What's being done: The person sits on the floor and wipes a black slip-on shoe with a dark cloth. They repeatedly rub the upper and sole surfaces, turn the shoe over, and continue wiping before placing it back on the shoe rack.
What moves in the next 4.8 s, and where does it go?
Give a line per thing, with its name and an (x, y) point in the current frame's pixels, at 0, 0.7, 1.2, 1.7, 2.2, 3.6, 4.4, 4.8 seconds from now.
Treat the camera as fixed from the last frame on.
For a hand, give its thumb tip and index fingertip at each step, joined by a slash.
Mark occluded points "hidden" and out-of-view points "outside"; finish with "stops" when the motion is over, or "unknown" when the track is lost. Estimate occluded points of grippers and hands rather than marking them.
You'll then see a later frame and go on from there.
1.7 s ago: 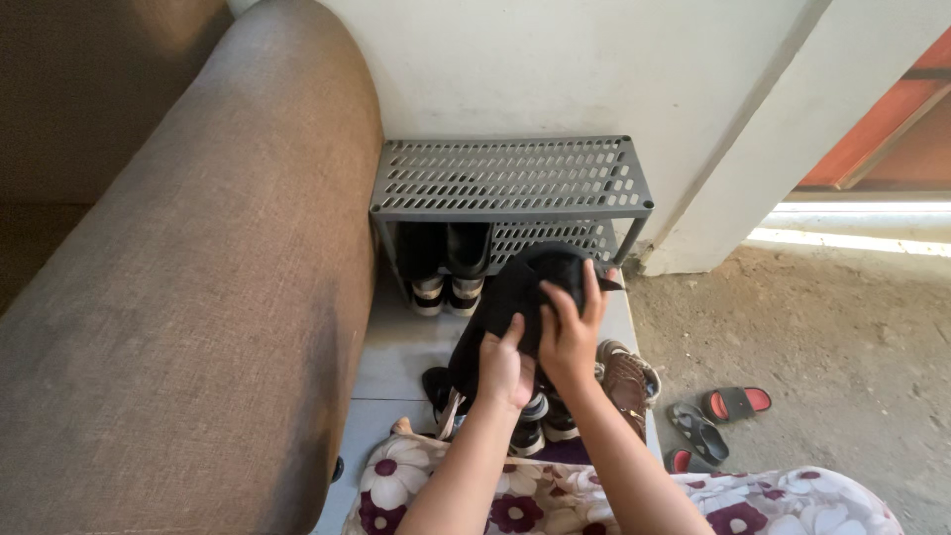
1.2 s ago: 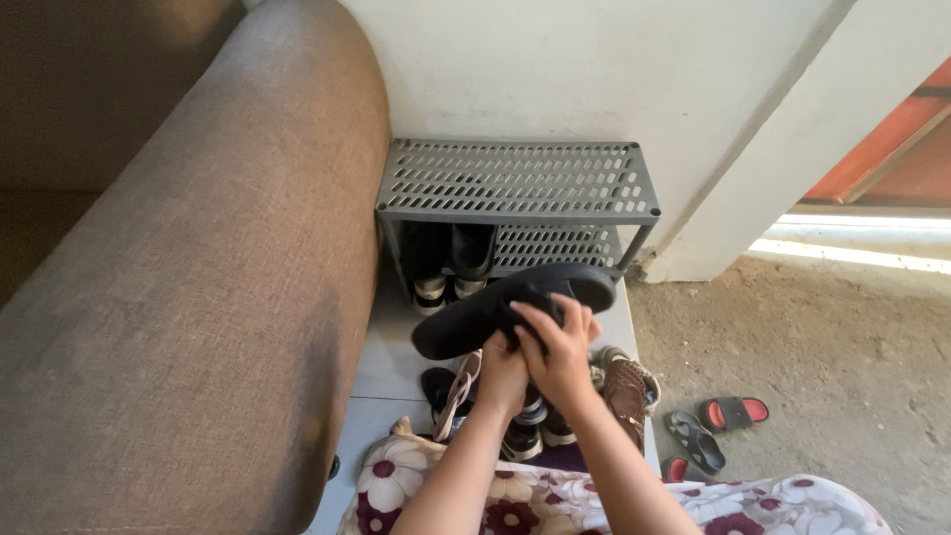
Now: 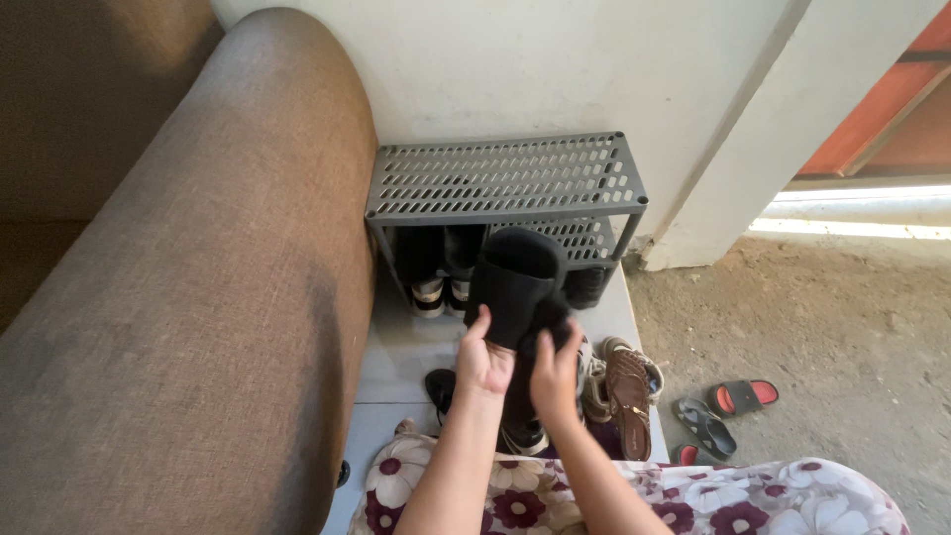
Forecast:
black slide sandal: (513, 294) (522, 298) (471, 285) (584, 310) (584, 303) (565, 295) stops
dark cloth: (547, 327) (581, 249) (540, 385) (623, 346) (592, 374) (650, 287) (545, 344) (582, 289)
left hand: (480, 306)/(499, 290) (495, 305)/(517, 292) (438, 294)/(453, 274) (566, 345)/(580, 344) (551, 340)/(534, 320) (539, 345)/(525, 317) (521, 336)/(518, 316) (537, 342)/(527, 320)
right hand: (542, 337)/(562, 318) (558, 293)/(581, 255) (559, 358)/(565, 337) (604, 336)/(634, 317) (605, 327)/(631, 304) (650, 253)/(675, 232) (542, 332)/(553, 309) (554, 314)/(565, 294)

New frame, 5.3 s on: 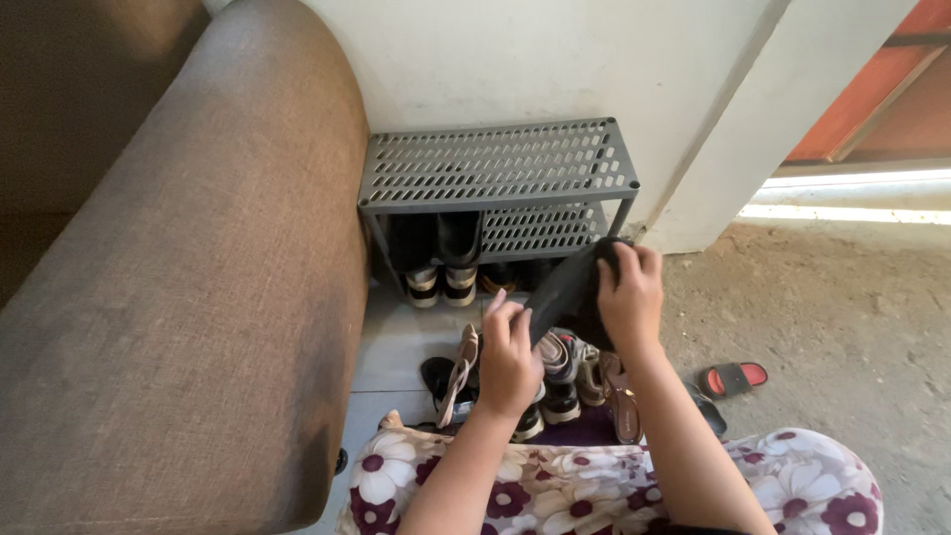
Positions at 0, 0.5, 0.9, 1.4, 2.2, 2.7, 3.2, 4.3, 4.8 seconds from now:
black slide sandal: (565, 288) (549, 279) (582, 293) (562, 298) (557, 294) (557, 309) (566, 309) (564, 293) (541, 273)
dark cloth: (597, 297) (546, 332) (615, 322) (610, 334) (543, 334) (587, 323) (566, 347) (561, 303) (656, 329)
left hand: (532, 328)/(528, 305) (521, 329)/(506, 304) (545, 333)/(535, 307) (529, 321)/(523, 305) (524, 326)/(521, 317) (532, 331)/(527, 321) (537, 337)/(531, 325) (523, 324)/(510, 315) (483, 309)/(466, 298)
right hand: (599, 264)/(612, 248) (562, 319)/(564, 297) (592, 334)/(632, 301) (603, 316)/(629, 292) (538, 348)/(542, 332) (593, 298)/(598, 285) (573, 323)/(578, 310) (523, 323)/(527, 310) (721, 303)/(733, 291)

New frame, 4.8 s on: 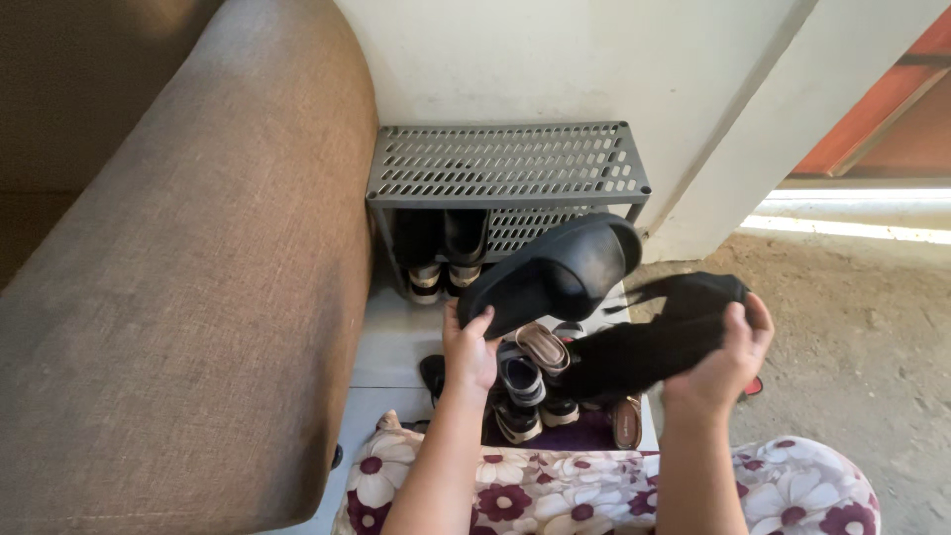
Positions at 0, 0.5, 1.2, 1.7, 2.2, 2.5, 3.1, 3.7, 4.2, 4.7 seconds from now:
black slide sandal: (550, 275) (537, 299) (546, 322) (541, 320) (532, 314) (550, 323) (554, 331) (568, 332) (544, 343) (564, 336)
dark cloth: (666, 336) (573, 321) (570, 344) (565, 332) (584, 349) (577, 345) (576, 369) (600, 351) (583, 315) (595, 328)
left hand: (490, 309)/(473, 296) (521, 317)/(510, 300) (535, 336)/(533, 319) (537, 330)/(535, 313) (532, 318)/(526, 300) (555, 323)/(549, 307) (553, 347)/(531, 292) (555, 350)/(555, 305) (543, 346)/(543, 303) (554, 351)/(555, 306)
right hand: (732, 313)/(745, 302) (586, 309)/(598, 287) (580, 308)/(585, 297) (574, 315)/(578, 305) (627, 313)/(629, 306) (587, 327)/(600, 298) (578, 326)/(593, 300) (619, 328)/(626, 295) (562, 357)/(558, 322) (616, 338)/(608, 303)

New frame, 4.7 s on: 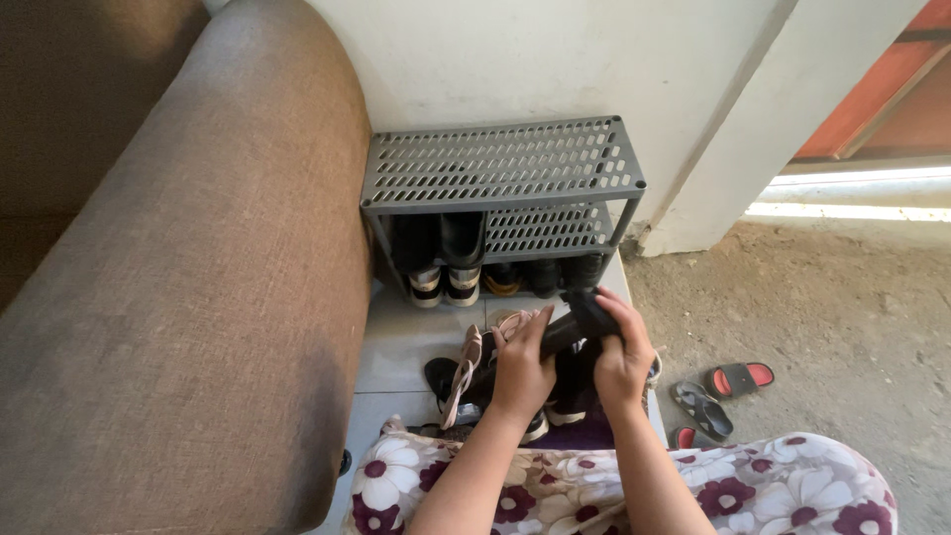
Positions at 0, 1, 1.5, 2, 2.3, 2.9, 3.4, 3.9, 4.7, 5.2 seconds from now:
black slide sandal: (559, 336) (556, 327) (533, 332) (545, 328) (536, 339) (562, 336) (555, 331) (565, 334) (555, 308) (547, 305)
dark cloth: (588, 327) (580, 341) (560, 331) (577, 310) (572, 316) (588, 368) (620, 350) (612, 378) (613, 376) (602, 375)
left hand: (550, 351)/(549, 306) (543, 344)/(533, 291) (536, 340)/(528, 298) (546, 343)/(534, 295) (546, 339)/(544, 319) (544, 342)/(548, 300) (546, 325)/(527, 290) (561, 348)/(540, 283) (467, 300)/(485, 295) (502, 305)/(487, 294)
right hand: (610, 336)/(600, 302) (600, 321)/(601, 288) (576, 353)/(562, 330) (573, 323)/(574, 301) (550, 341)/(542, 323) (615, 317)/(614, 302) (653, 309)/(657, 294) (601, 329)/(611, 302) (654, 319)/(667, 310) (640, 322)/(650, 313)

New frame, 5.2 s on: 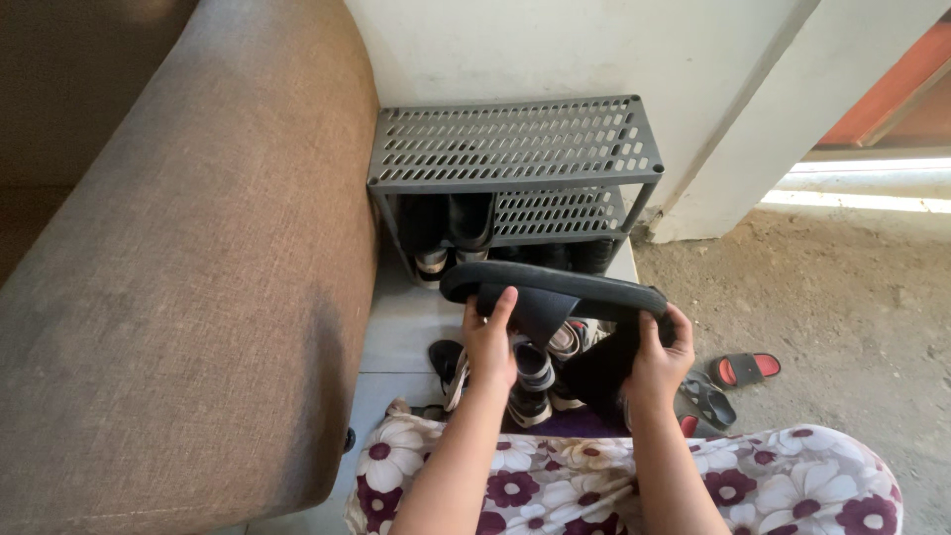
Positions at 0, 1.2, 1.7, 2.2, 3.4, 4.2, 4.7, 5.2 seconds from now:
black slide sandal: (553, 294) (531, 298) (537, 302) (534, 308) (534, 291) (515, 303) stops
dark cloth: (606, 366) (598, 365) (566, 365) (583, 310) (603, 360) (554, 322) (560, 328) (576, 353)
left hand: (508, 294)/(492, 281) (521, 308)/(505, 294) (544, 317)/(517, 292) (553, 327)/(519, 292) (484, 297)/(489, 294) (553, 331)/(517, 292) (546, 329)/(487, 279) (500, 309)/(464, 276)
right hand: (647, 313)/(658, 304) (613, 314)/(618, 282) (582, 325)/(582, 292) (552, 335)/(550, 299) (647, 301)/(660, 269) (559, 320)/(548, 291) (575, 334)/(575, 300) (607, 328)/(607, 297)

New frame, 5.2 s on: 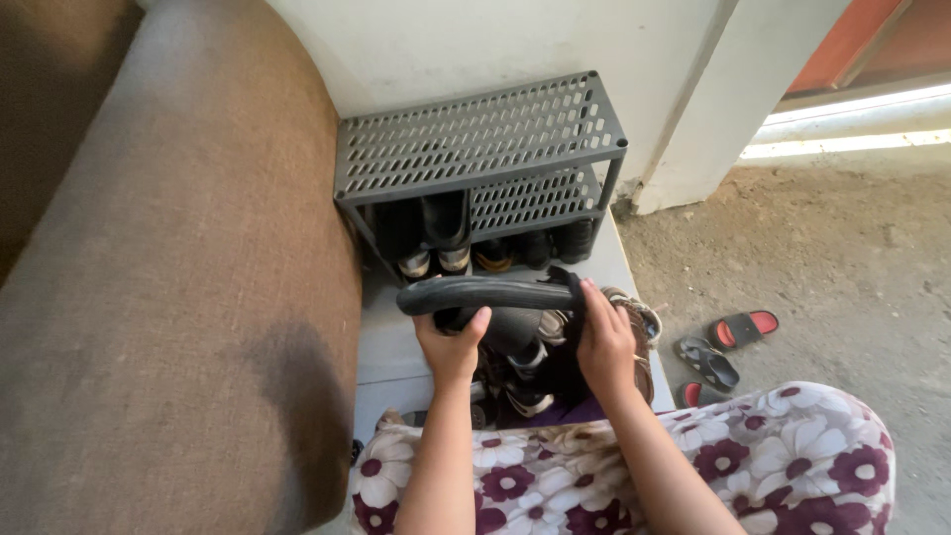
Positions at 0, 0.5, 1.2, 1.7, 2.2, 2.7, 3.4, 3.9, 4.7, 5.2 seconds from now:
black slide sandal: (498, 302) (496, 292) (500, 316) (510, 311) (531, 310) (537, 323) (509, 321) (508, 317) (516, 299) (478, 298)
dark cloth: (565, 345) (616, 339) (623, 333) (557, 342) (579, 336) (584, 358) (600, 299) (577, 285) (565, 283) (548, 349)
left hand: (482, 311)/(442, 283) (428, 287)/(454, 289) (503, 302)/(467, 289) (524, 319)/(484, 302) (553, 342)/(513, 301) (482, 311)/(448, 329) (509, 305)/(505, 297) (494, 299)/(504, 293) (482, 295)/(507, 277) (439, 288)/(475, 275)
right hand: (593, 316)/(588, 285) (657, 300)/(671, 274) (663, 301)/(674, 280) (557, 323)/(549, 296) (565, 322)/(576, 285) (596, 292)/(606, 275) (605, 275)/(621, 250) (576, 295)/(581, 271) (555, 303)/(567, 271) (583, 317)/(587, 292)

